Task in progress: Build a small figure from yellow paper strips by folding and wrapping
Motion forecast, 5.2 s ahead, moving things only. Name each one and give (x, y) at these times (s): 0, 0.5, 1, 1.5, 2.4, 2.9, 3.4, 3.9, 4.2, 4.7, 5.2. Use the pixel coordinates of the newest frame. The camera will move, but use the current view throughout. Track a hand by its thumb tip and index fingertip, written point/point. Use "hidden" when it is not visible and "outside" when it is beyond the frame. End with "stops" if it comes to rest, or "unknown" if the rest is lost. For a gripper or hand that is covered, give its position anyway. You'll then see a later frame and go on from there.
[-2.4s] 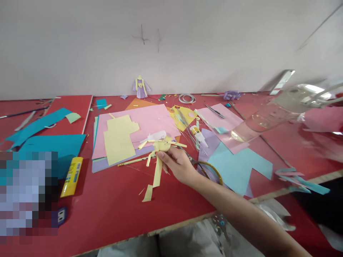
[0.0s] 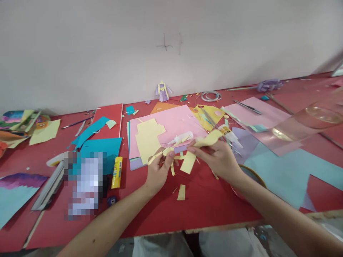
yellow paper stick figure: (170, 153) (170, 152) (173, 151) (174, 153) (180, 157) (180, 159) (179, 155) (170, 147) (169, 146) (168, 147) (170, 149)
wide yellow paper strip: (199, 146) (187, 149) (191, 146) (185, 149) (191, 157) (189, 156) (182, 143) (181, 148) (180, 149) (179, 160) (184, 168)
left hand: (172, 152)/(173, 162) (175, 152)/(170, 164) (178, 153)/(174, 159) (182, 156)/(177, 153) (186, 162)/(185, 163) (184, 163)/(187, 163) (184, 159)/(189, 166) (175, 149)/(177, 157) (174, 148)/(177, 156) (174, 148)/(173, 160) (177, 152)/(176, 161)
right hand: (187, 149)/(186, 152) (181, 147)/(178, 149) (179, 151)/(182, 158) (180, 149)/(182, 156) (182, 153)/(181, 159) (185, 152)/(184, 157) (182, 151)/(189, 161) (185, 155)/(178, 143) (182, 159)/(180, 162) (178, 156)/(179, 162) (179, 160)/(178, 172)

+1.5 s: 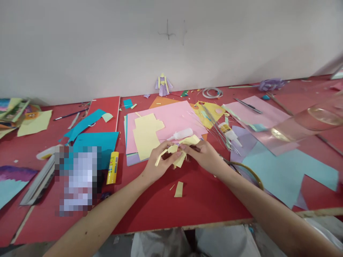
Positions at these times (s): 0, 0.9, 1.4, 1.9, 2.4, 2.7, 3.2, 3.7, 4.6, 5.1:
yellow paper stick figure: (174, 149) (180, 154) (180, 156) (178, 151) (170, 143) (169, 142) (168, 143) (170, 146) (165, 142) (164, 141)
wide yellow paper strip: (185, 146) (191, 154) (189, 153) (183, 139) (181, 145) (180, 145) (178, 157) (184, 166) (179, 162) (180, 160)
left hand: (182, 153)/(176, 150) (186, 159)/(184, 160) (184, 161)/(187, 160) (184, 156)/(188, 163) (175, 145)/(176, 154) (174, 144)/(177, 153) (174, 145)/(172, 157) (177, 149)/(176, 158) (171, 142)/(169, 154) (170, 141)/(167, 153)
right hand: (180, 146)/(181, 153) (182, 150)/(181, 156) (185, 148)/(184, 154) (182, 148)/(189, 158) (184, 152)/(178, 139) (181, 156)/(180, 159) (178, 152)/(178, 159) (179, 157)/(178, 169) (180, 153)/(182, 167) (180, 154)/(182, 152)

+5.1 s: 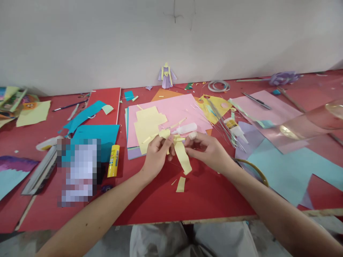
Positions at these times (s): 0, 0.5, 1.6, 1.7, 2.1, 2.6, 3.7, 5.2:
yellow paper stick figure: (167, 135) (168, 136) (172, 138) stops
wide yellow paper strip: (183, 156) (185, 161) (194, 130) (194, 130) (190, 132) stops
left hand: (174, 135)/(170, 148) (175, 137)/(170, 150) (180, 141)/(175, 154) (180, 142)/(176, 153) (180, 141)/(177, 155) (180, 141)/(177, 154) (181, 141)/(177, 153) (182, 143)/(178, 152)
right hand: (184, 149)/(186, 147) (185, 149)/(180, 145) (187, 141)/(189, 146) (187, 141)/(189, 145) (184, 142)/(189, 148) (184, 142)/(187, 148) (182, 144)/(186, 149) (182, 145)/(183, 147)

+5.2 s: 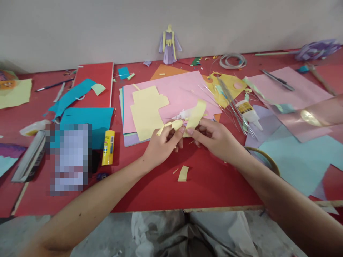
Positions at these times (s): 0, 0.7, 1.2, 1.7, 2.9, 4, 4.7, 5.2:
wide yellow paper strip: (196, 117) (196, 118) (196, 119) (205, 115) (225, 108) (209, 115) (208, 112) (207, 112)
left hand: (187, 129)/(181, 139) (187, 129)/(182, 141) (188, 130)/(182, 144) (185, 127)/(182, 147) (186, 129)/(189, 135) (187, 130)/(182, 145) (187, 132)/(180, 149) (187, 131)/(178, 149)
right hand: (187, 131)/(187, 133) (187, 132)/(189, 135) (187, 133)/(189, 136) (191, 130)/(194, 134) (216, 108)/(217, 121) (195, 124)/(195, 135) (193, 126)/(193, 136) (191, 128)/(194, 138)

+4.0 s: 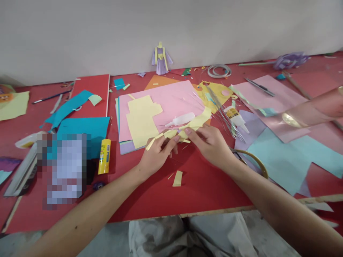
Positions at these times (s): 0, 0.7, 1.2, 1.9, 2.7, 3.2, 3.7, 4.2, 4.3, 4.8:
wide yellow paper strip: (197, 122) (196, 120) (196, 119) (193, 121) (190, 122) stops
left hand: (179, 137)/(175, 151) (179, 138)/(173, 154) (178, 138)/(171, 155) (180, 139)/(173, 157) stops
right hand: (185, 131)/(187, 140) (184, 133)/(185, 142) (182, 134)/(186, 144) (182, 137)/(181, 143) stops

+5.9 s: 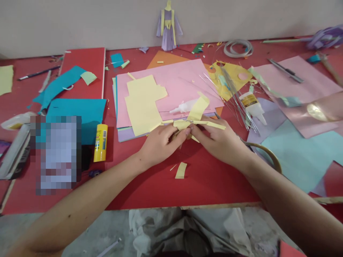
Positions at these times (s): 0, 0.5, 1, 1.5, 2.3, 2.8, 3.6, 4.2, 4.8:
wide yellow paper strip: (198, 109) (195, 116) (194, 116) (194, 115) (193, 116) (192, 115) stops
right hand: (191, 126)/(191, 134) (192, 128)/(196, 139) (192, 128)/(197, 138) (191, 127)/(196, 139) (191, 128)/(197, 139) (191, 128)/(195, 138) stops

